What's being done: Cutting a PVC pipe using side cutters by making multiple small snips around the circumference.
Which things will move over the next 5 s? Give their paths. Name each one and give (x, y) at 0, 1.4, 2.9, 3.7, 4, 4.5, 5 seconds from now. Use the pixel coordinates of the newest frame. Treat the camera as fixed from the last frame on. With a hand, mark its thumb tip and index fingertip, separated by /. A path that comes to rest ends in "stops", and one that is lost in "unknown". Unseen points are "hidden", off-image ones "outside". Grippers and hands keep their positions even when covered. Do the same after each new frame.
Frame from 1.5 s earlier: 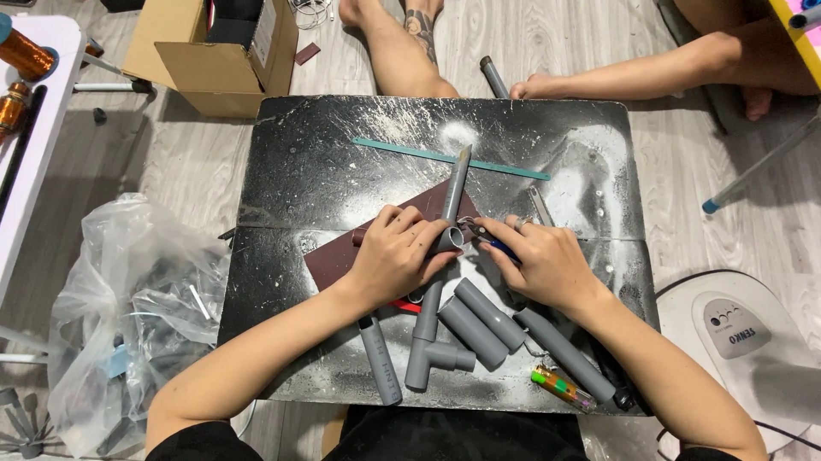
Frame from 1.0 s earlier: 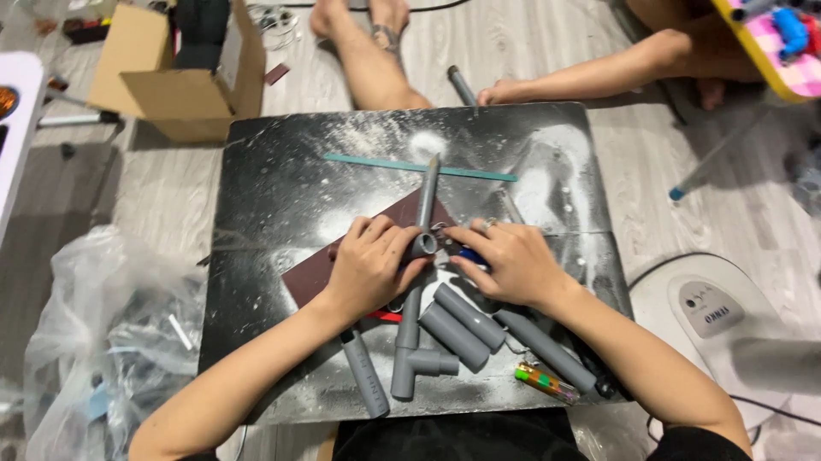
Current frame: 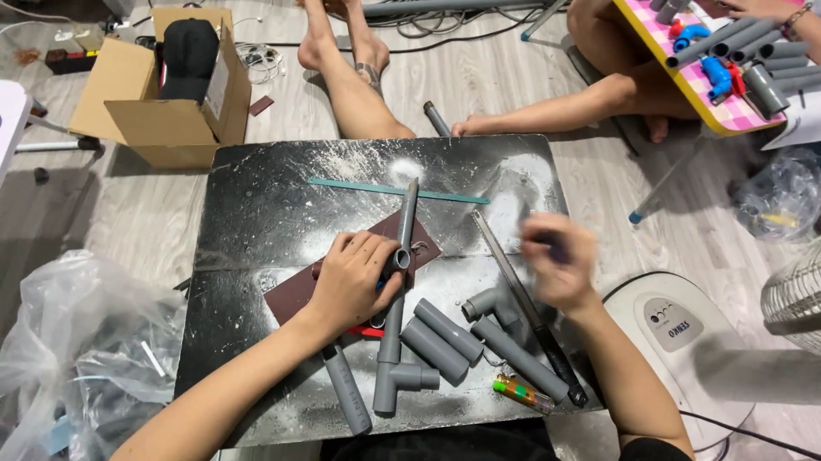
blue-handled side cutters: (550, 243) (438, 270) (441, 272) stops
right hand: (531, 245)/(534, 244) (423, 272)/(418, 254) (425, 273)/(421, 255) (425, 273)/(420, 254) (425, 275)/(421, 255) stops

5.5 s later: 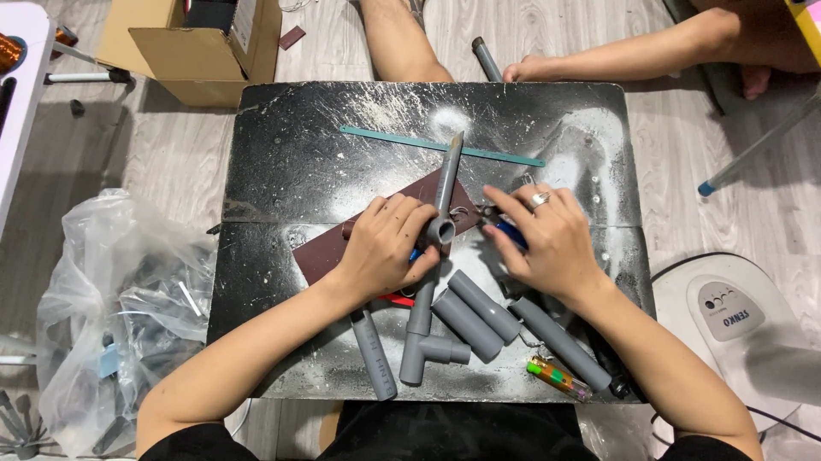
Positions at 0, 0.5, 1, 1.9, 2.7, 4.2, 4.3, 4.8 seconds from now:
blue-handled side cutters: (504, 227) (495, 243) (497, 238) (501, 240) (498, 246) (487, 247) stops
left hand: (437, 237)/(436, 209) (443, 237)/(452, 206) (446, 235)/(458, 206) (437, 240)/(445, 202) (449, 248)/(446, 212) stops
right hand: (485, 229)/(484, 195) (475, 242)/(472, 212) (479, 238)/(480, 215) (482, 240)/(482, 217) (486, 244)/(473, 220) (476, 247)/(472, 230) stops

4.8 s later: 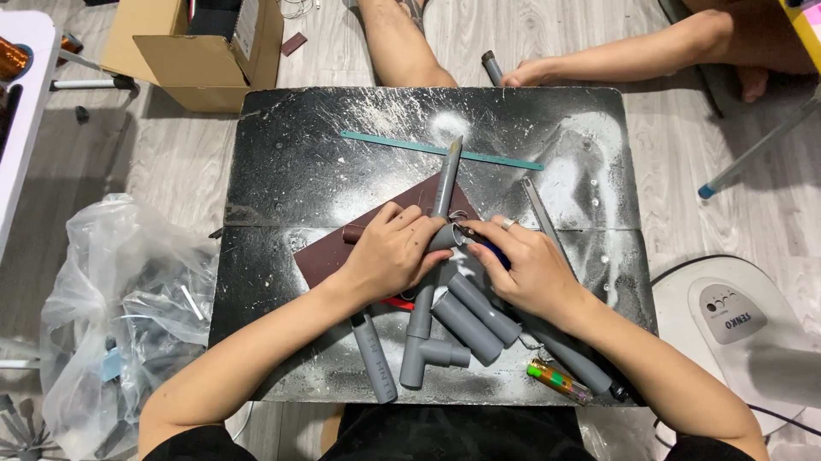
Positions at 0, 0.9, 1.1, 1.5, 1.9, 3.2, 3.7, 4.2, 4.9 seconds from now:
grey PVC pipe with blue end: (440, 238) (438, 238) (439, 239) (440, 239) (440, 240) (440, 268) stops
blue-handled side cutters: (488, 246) (485, 246) (485, 245) (482, 246) (484, 247) (492, 268) stops
right hand: (470, 245)/(465, 228) (468, 248)/(461, 225) (468, 246)/(461, 224) (468, 249)/(464, 227) (469, 250)/(468, 226) (477, 272)/(464, 245) (484, 277)/(466, 244) (478, 278)/(470, 246) (477, 273)/(465, 241)

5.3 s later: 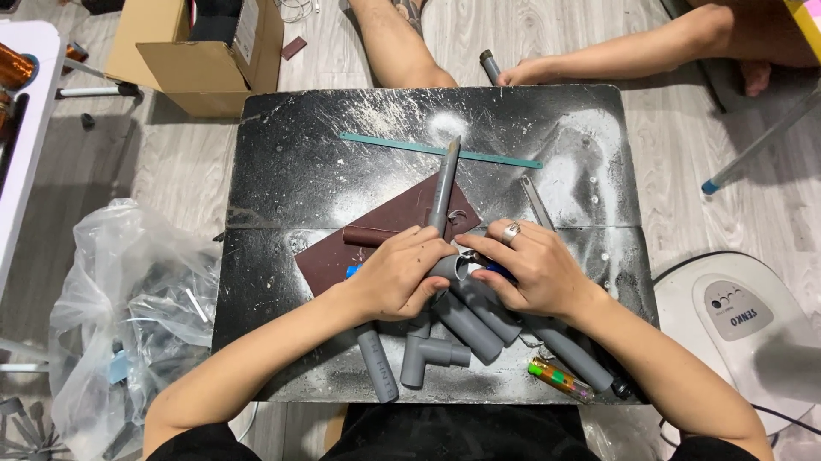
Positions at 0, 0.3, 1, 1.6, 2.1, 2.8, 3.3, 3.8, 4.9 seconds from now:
left hand: (448, 281)/(455, 256) (449, 280)/(456, 250) (435, 267)/(473, 260) (439, 276)/(462, 277) (442, 275)/(455, 285) (455, 279)/(442, 262) (458, 281)/(444, 259) (455, 280)/(439, 273) (452, 286)/(447, 256)

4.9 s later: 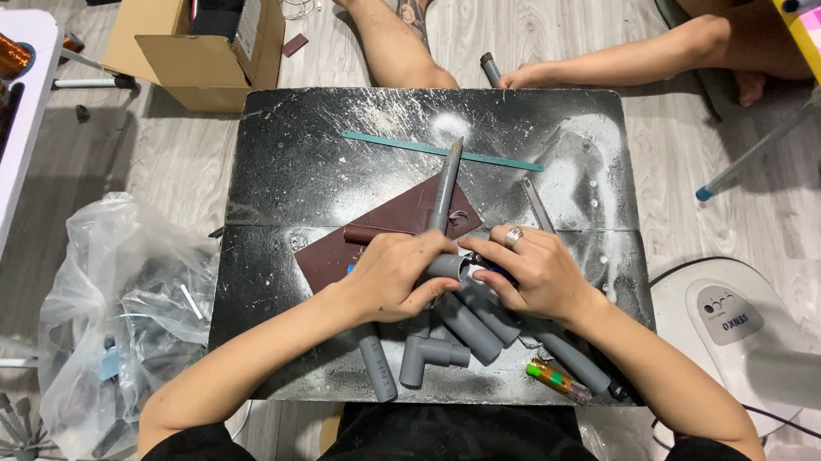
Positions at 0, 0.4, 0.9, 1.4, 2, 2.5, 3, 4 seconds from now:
left hand: (459, 286)/(454, 255) (456, 274)/(447, 243) (457, 282)/(445, 258) (456, 285)/(443, 291) (454, 270)/(445, 259) (461, 271)/(453, 250) (458, 281)/(442, 264) (455, 285)/(438, 290)

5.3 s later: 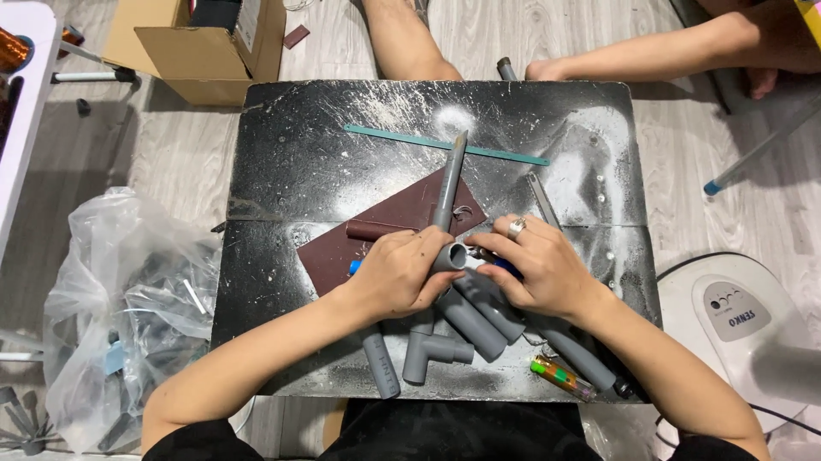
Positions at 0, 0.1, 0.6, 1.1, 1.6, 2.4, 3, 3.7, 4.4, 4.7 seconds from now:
grey PVC pipe with blue end: (441, 259) (439, 256) (445, 255) (441, 269) (445, 259) (441, 275) (445, 271) (449, 275) (447, 257) (446, 261)
left hand: (457, 274)/(450, 247) (456, 271)/(449, 242) (456, 265)/(449, 238) (459, 285)/(448, 269) (452, 270)/(444, 252) (457, 288)/(453, 275) (457, 283)/(450, 257) (460, 289)/(453, 265) (464, 269)/(458, 241) (461, 267)/(453, 245)

